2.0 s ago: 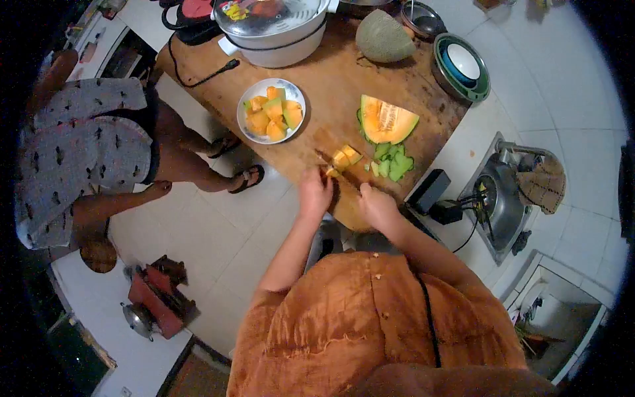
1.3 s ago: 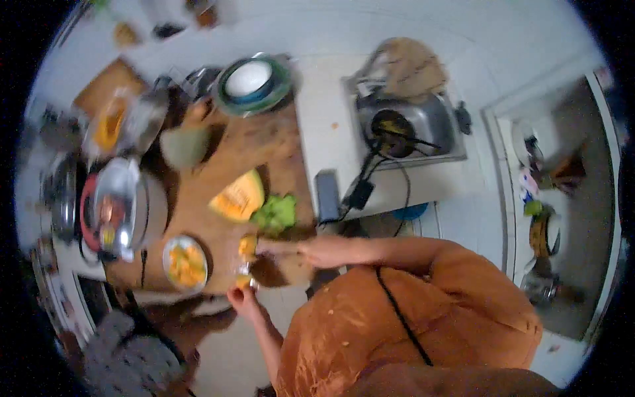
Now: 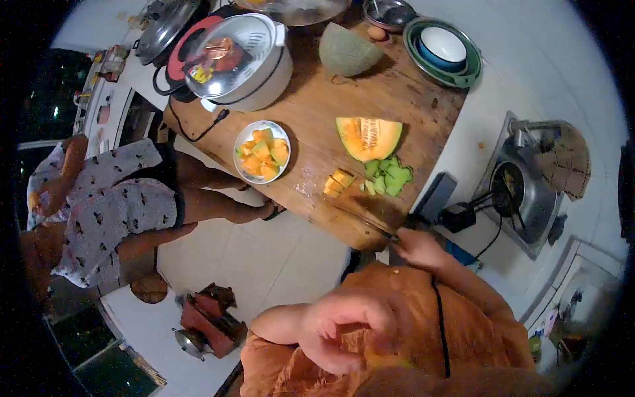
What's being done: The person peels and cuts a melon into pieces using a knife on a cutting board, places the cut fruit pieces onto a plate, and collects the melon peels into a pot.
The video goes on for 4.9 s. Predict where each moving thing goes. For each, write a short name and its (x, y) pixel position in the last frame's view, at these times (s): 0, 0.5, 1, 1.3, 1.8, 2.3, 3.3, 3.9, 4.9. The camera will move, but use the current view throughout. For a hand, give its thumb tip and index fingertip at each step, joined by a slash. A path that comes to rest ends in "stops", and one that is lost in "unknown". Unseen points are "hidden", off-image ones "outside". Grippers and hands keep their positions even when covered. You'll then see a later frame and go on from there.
kitchen knife with yellow-green handle: (371, 222) (386, 216) (386, 214) (381, 218) (389, 212) (385, 211) (383, 208) (394, 199) (395, 202)
orange melon chunks: (333, 187) (333, 187) (332, 187) (275, 153) hidden hidden hidden hidden hidden
orange melon chunks: (343, 178) (343, 178) (343, 178) (343, 178) (345, 178) (307, 170) hidden hidden hidden
left hand: (357, 371)/(373, 354) (334, 202)/(316, 188) (334, 194)/(323, 178) (278, 160)/(269, 146) (335, 181)/(336, 157) (302, 180)/(290, 167) (318, 203)/(314, 190) (336, 206)/(329, 190) (362, 129)/(348, 120)
right hand: (394, 246)/(402, 240) (404, 243)/(415, 238) (402, 240)/(411, 235) (398, 241)/(407, 237) (403, 241)/(413, 235) (401, 238)/(409, 230) (393, 234)/(400, 227) (406, 225)/(411, 219) (408, 221)/(410, 218)

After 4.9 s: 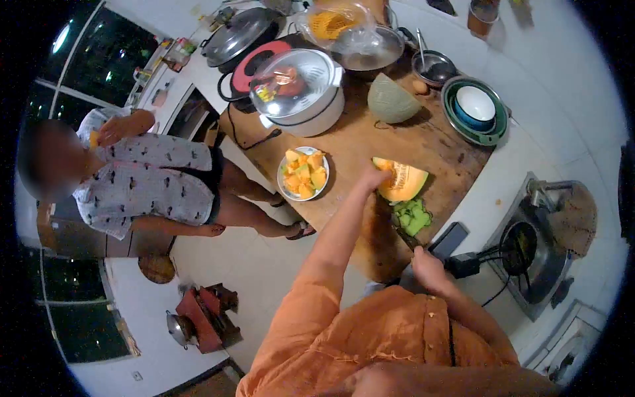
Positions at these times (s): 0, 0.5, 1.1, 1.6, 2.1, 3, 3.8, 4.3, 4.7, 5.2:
kitchen knife with yellow-green handle: (409, 240) (403, 233) (406, 223) (403, 228) (397, 238) (364, 228) (361, 226) (367, 224) (372, 222) (374, 206)
large melon wedge: (401, 180) (367, 180) (362, 222) (357, 225) (362, 227) (349, 226) (352, 221) (353, 219) (357, 217) (358, 217)
left hand: (392, 171)/(382, 161) (355, 183)/(345, 174) (351, 231)/(335, 223) (351, 245)/(323, 229) (353, 234)/(349, 229) (351, 238)/(339, 227) (354, 232)/(346, 223) stops
right hand: (417, 259)/(419, 257) (417, 262)/(420, 256) (413, 253)/(420, 247) (405, 255)/(414, 251) (403, 260)/(411, 254) (386, 258)/(386, 239) (376, 256)/(377, 237) (383, 251)/(390, 239) (388, 247)/(396, 242) (380, 224)/(388, 220)

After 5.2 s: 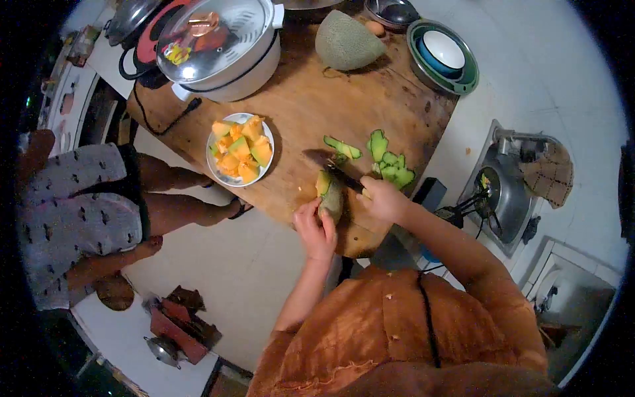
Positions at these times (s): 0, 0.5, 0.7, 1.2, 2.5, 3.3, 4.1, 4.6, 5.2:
kitchen knife with yellow-green handle: (343, 177) (349, 221) (347, 220) (343, 209) (353, 178) (344, 217) (358, 223) (351, 199) (361, 188)
left hand: (324, 213)/(316, 202) (333, 214)/(316, 204) (336, 212)/(318, 203) (331, 215)/(317, 204) (332, 209)/(322, 199) stops
right hand: (357, 197)/(364, 191) (378, 252)/(376, 232) (378, 251)/(375, 233) (374, 241)/(370, 222) (368, 204)/(372, 198) (359, 252)/(362, 231) (377, 254)/(377, 245) (366, 225)/(371, 222) (383, 211)/(383, 203)

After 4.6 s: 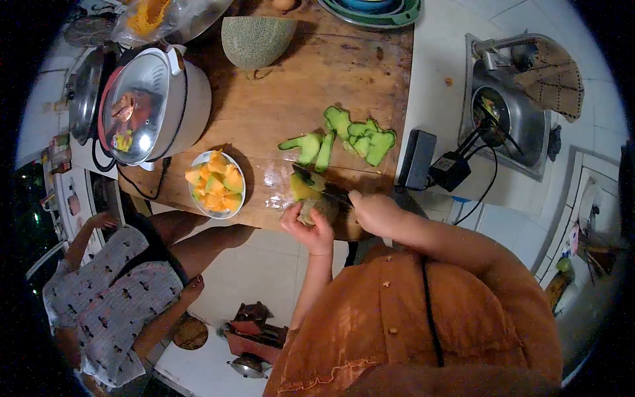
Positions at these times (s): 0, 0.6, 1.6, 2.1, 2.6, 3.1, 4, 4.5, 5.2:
kitchen knife with yellow-green handle: (330, 190) (329, 183) (344, 215) (345, 206) (335, 183) (350, 221) (340, 194) (339, 209) (334, 161)
large melon wedge: (314, 198) (314, 198) (322, 201) (319, 199) (323, 201) stops
left hand: (313, 208)/(297, 204) (312, 208)/(293, 201) (330, 204)/(305, 202) (323, 206)/(304, 201) (325, 206)/(306, 201) (337, 215)/(306, 210) (335, 216)/(307, 207) (333, 218)/(306, 210) (339, 218)/(308, 205)
right hand: (355, 211)/(360, 205) (361, 195)/(358, 186) (386, 238)/(380, 223) (379, 227)/(382, 223) (366, 206)/(367, 191) (393, 240)/(387, 227) (372, 215)/(372, 208) (381, 221)/(379, 214) (355, 185)/(360, 179)

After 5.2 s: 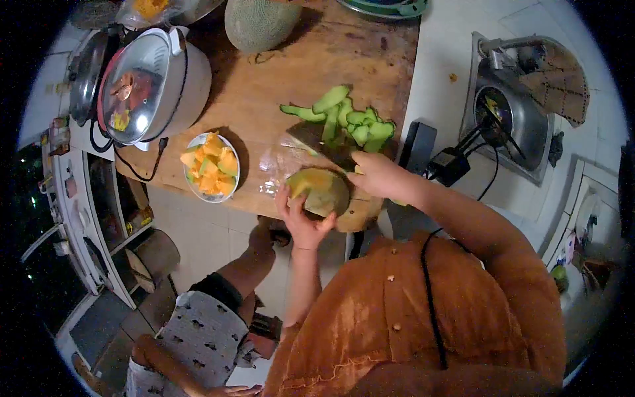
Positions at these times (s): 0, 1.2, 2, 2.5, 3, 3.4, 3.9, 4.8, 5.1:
kitchen knife with yellow-green handle: (331, 149) (340, 191) (321, 161) (331, 159) stops
large melon wedge: (319, 191) (320, 193) (330, 198) (344, 193) (350, 192) (328, 195) (340, 194) (329, 196) (323, 197)
metal bowl with melon scraps: (493, 116) (493, 116) (493, 116) (490, 118) (492, 120) (491, 119) (507, 118) (425, 63) (420, 64)
pair of black chopsticks: (508, 135) (508, 135) (508, 135) (513, 138) (525, 132) (512, 128) stops
right hand: (351, 173)/(356, 168) (375, 211)/(377, 206) (380, 187)/(372, 171) (507, 134)/(508, 130) (525, 138)/(524, 138) (513, 132)/(517, 130) (515, 142)/(511, 143) (467, 84)/(467, 73) (458, 85)/(460, 80)

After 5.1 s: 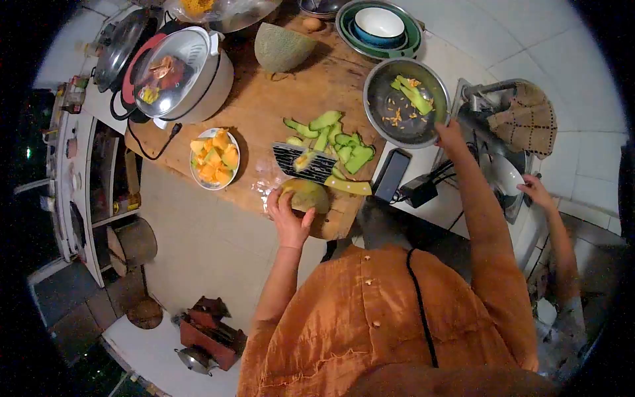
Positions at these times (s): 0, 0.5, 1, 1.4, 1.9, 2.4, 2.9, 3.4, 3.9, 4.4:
kitchen knife with yellow-green handle: (316, 168) (316, 168) (316, 170) (313, 172) (324, 184) (325, 214) (325, 210) (321, 196) (320, 188) (313, 185)
right hand: (435, 122)/(439, 118) (422, 141)/(426, 125) (358, 191)/(347, 178) (344, 199)/(332, 177) (351, 207)/(348, 189) (357, 235)/(352, 219) (351, 229)/(351, 216) (350, 217)/(346, 203) (344, 198)/(349, 193) (335, 199)/(342, 193)

